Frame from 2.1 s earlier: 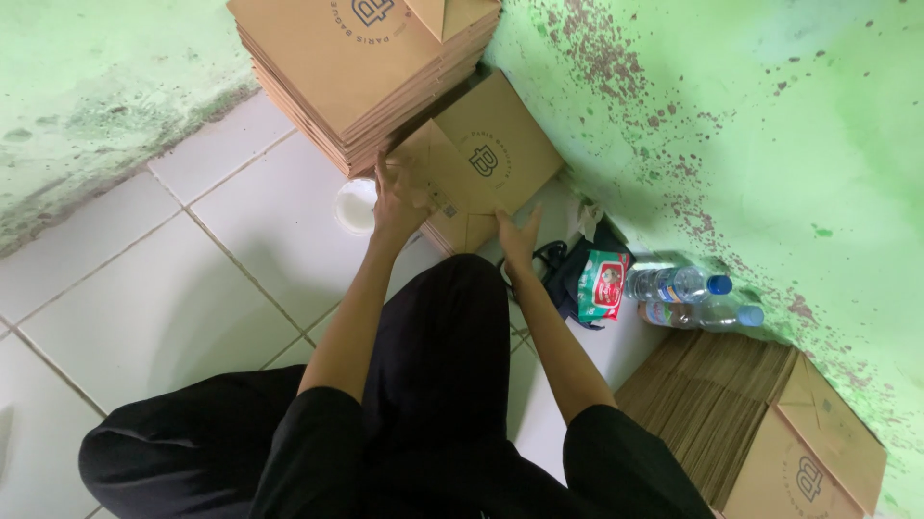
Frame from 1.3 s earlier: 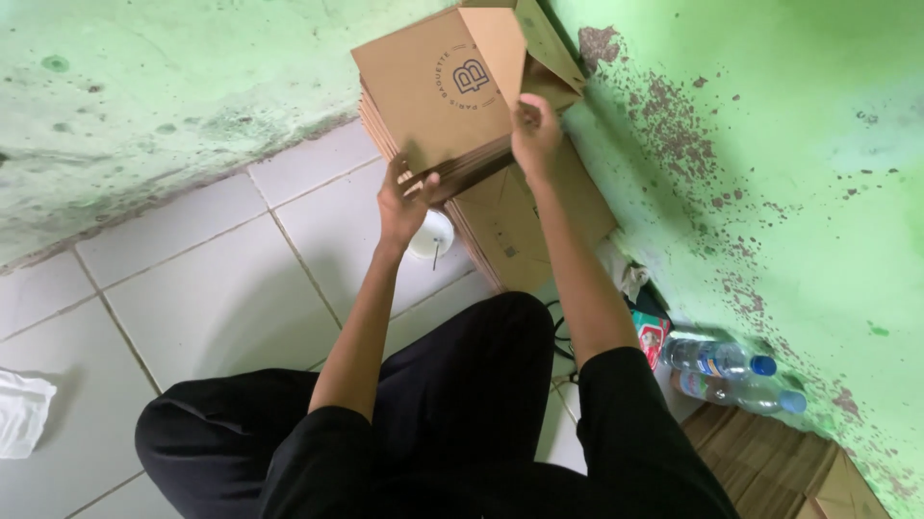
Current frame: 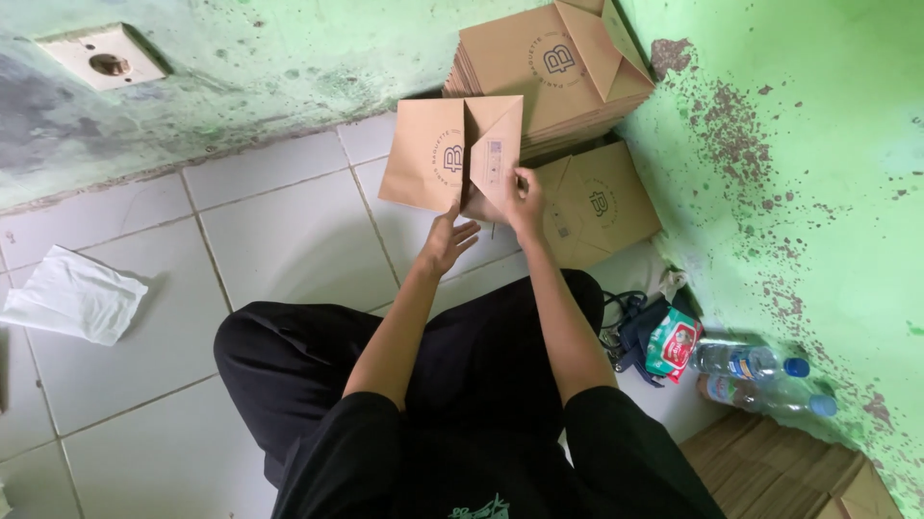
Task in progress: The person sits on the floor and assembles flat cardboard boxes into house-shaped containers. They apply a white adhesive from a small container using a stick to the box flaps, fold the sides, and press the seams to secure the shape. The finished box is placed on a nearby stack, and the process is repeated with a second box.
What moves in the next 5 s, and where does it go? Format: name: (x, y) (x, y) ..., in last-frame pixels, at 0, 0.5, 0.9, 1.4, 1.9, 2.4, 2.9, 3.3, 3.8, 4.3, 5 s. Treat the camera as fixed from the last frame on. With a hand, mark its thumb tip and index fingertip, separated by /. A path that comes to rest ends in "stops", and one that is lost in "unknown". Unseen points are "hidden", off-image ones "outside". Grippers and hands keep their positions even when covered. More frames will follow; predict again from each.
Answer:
brown paper bag with logo: (453, 156) (399, 181) (399, 203) (403, 221) (409, 228) (405, 224) (404, 226) (402, 234) (397, 220) (397, 215) (399, 229)
left hand: (456, 195)/(459, 211) (397, 242)/(387, 248) (337, 251)/(322, 243) (345, 266)/(325, 255) (415, 281)/(398, 290) (410, 278)/(366, 225) (406, 260)/(383, 222) (405, 312)/(391, 265) (401, 276)/(378, 243) (403, 268)/(370, 235) (404, 294)/(385, 238)
right hand: (509, 168)/(513, 171) (420, 217)/(420, 219) (447, 218)/(459, 217) (453, 262)/(458, 254) (455, 243)/(449, 241) (446, 249)/(444, 246) (440, 255)/(428, 233) (449, 295)/(425, 239) (430, 253)/(432, 225) (412, 257)/(428, 224) (416, 256)/(425, 222)

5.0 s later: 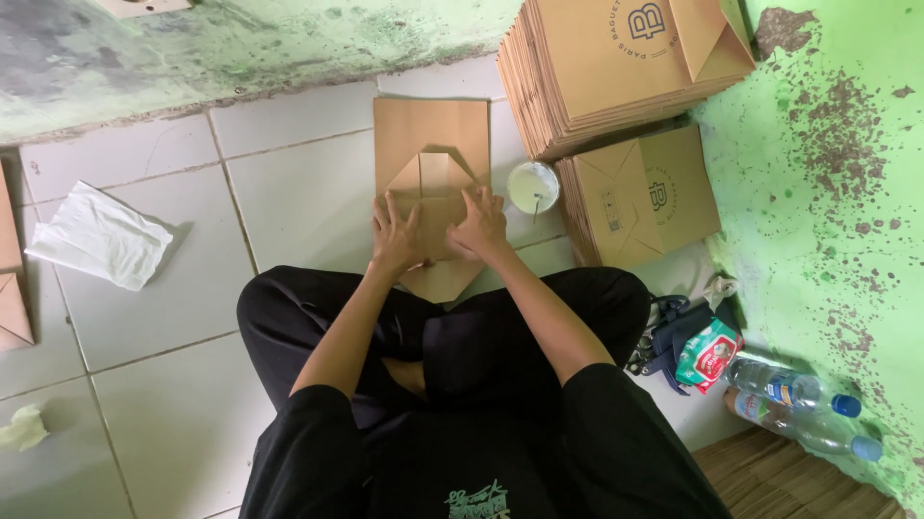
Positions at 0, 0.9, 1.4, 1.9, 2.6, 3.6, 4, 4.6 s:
thin glue stick: (536, 205) (536, 205) (536, 205) (536, 205) (536, 205) (554, 179) stops
left hand: (432, 268)/(418, 205) (376, 260)/(378, 214) (432, 263)/(440, 241) (437, 255)/(437, 238) (456, 280)/(438, 228) (487, 266)/(435, 228) (489, 266)/(438, 226) (489, 264)/(440, 238)
right hand: (450, 230)/(463, 193) (443, 247)/(461, 189) (453, 232)/(457, 183) (470, 243)/(456, 214) (532, 229)/(533, 194) (556, 173)/(562, 167) stops

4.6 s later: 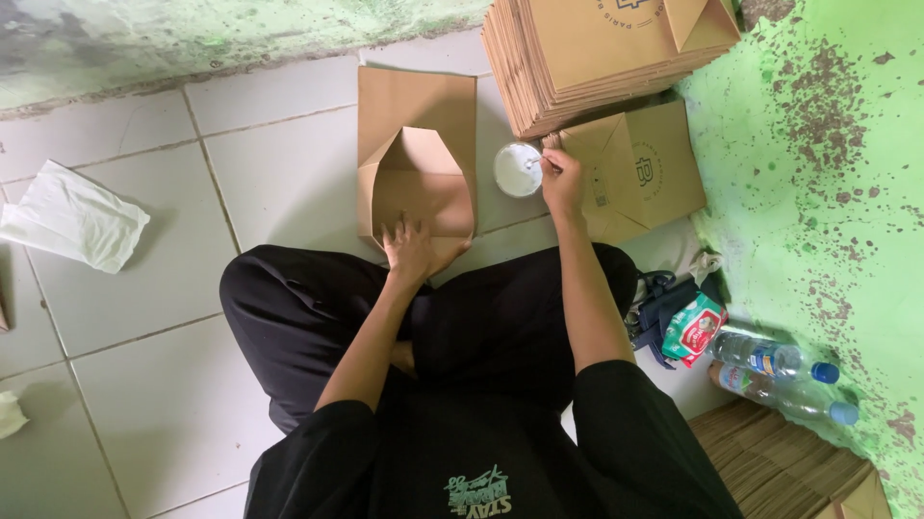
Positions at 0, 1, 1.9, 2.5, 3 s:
thin glue stick: (537, 160) (528, 142) (385, 180) (388, 185) (385, 194)
left hand: (473, 245)/(424, 220) (467, 246)/(416, 225) (463, 260)/(415, 230) (467, 263)/(417, 230) (469, 261)/(415, 243)
right hand: (541, 157)/(542, 149) (543, 136)/(552, 132) (394, 177)/(390, 174) (395, 180)/(391, 178) (392, 185)/(389, 188)

